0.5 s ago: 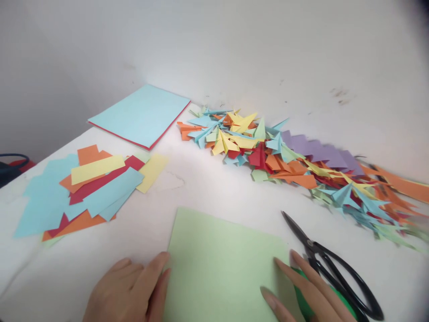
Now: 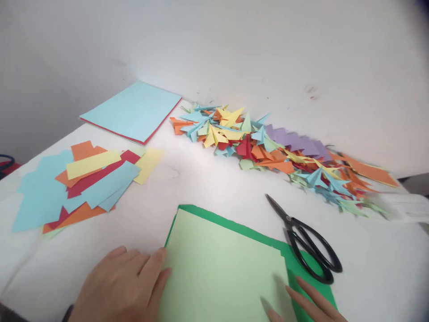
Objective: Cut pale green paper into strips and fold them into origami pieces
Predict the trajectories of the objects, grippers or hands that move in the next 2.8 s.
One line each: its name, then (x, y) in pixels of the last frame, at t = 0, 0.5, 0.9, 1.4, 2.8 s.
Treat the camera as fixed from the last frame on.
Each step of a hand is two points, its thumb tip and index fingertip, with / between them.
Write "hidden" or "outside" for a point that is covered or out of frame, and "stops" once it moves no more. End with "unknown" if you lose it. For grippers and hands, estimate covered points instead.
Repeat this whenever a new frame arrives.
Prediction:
pale green paper sheet: (225, 282) (225, 268) (228, 256) (217, 249) (238, 257)
left hand: (163, 271)/(166, 253) (240, 319)/(255, 288) (226, 311)/(248, 260) outside/(254, 246) (196, 302)/(234, 260)

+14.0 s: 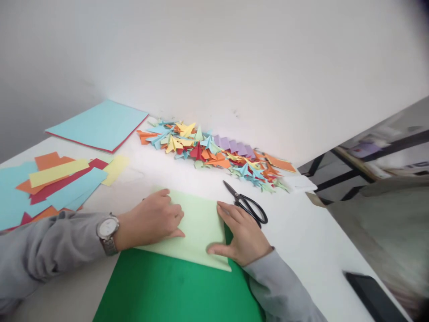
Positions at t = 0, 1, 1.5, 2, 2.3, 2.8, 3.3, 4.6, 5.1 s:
pale green paper sheet: (188, 225) (185, 222) (183, 223) (186, 225) (185, 224) (181, 203) (177, 190) (185, 183) (186, 188)
right hand: (209, 252)/(215, 208) (218, 217)/(214, 209) (219, 216)/(214, 209) (226, 215)/(222, 206) (221, 219)/(218, 215) (197, 234)/(194, 219) (188, 214)/(186, 209) (207, 208)/(221, 218) (215, 209)/(234, 227)

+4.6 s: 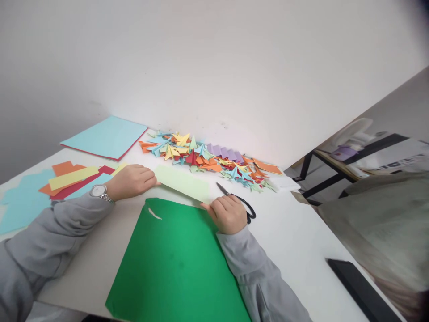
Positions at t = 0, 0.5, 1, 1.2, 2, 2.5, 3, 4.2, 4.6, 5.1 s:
pale green paper sheet: (182, 182) (183, 186) (186, 180) (187, 177) (179, 182) (179, 187) (179, 235) (168, 248) (153, 249) (156, 269)
right hand: (202, 202)/(214, 212) (208, 202)/(224, 217) (220, 210)/(223, 194) (226, 195)/(215, 187) (200, 205)/(206, 216) (201, 204)/(203, 214) (212, 201)/(213, 212) (197, 209)/(198, 218) (204, 204)/(198, 222) (183, 218)/(190, 233)

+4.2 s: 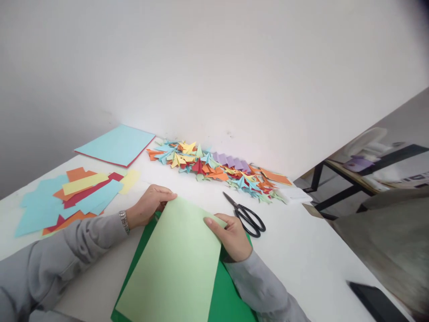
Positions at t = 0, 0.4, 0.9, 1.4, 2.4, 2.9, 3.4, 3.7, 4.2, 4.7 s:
pale green paper sheet: (176, 259) (161, 259) (164, 281) (166, 281) (187, 261) (196, 253) (177, 297) (172, 297) (159, 276) (158, 253)
left hand: (179, 197)/(170, 205) (181, 208)/(174, 214) (194, 240)/(179, 241) (193, 241)/(176, 240) (161, 195)/(158, 204) (186, 214)/(186, 216) (192, 265)/(173, 257) (190, 258)/(180, 259) (177, 221)/(172, 226) (168, 203)/(163, 206)
right hand: (206, 219)/(206, 228) (213, 214)/(206, 233) (192, 227)/(198, 244) (196, 226)/(203, 243) unknown

